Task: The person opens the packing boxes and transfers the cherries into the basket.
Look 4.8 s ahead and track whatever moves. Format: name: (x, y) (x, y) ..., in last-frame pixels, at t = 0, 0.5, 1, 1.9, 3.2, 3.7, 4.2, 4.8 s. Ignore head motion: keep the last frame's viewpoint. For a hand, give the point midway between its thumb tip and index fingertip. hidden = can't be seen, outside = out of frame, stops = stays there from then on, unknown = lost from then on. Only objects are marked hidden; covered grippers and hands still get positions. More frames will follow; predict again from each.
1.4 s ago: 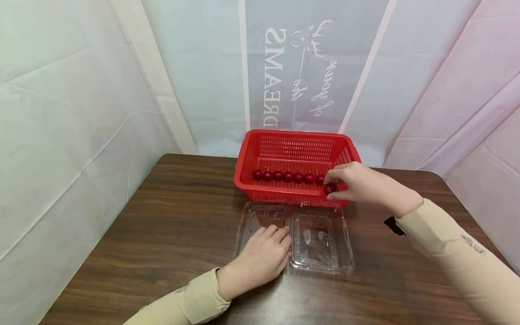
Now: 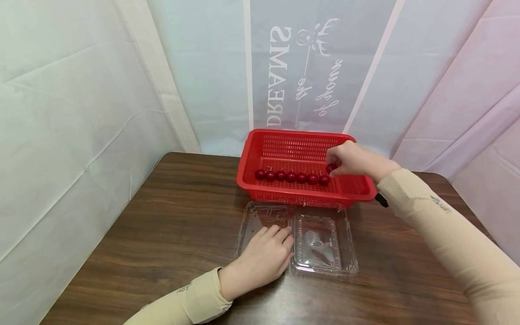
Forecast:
dark red cherry: (331, 168) (328, 167) (325, 166) (330, 174) (331, 180) (333, 181) stops

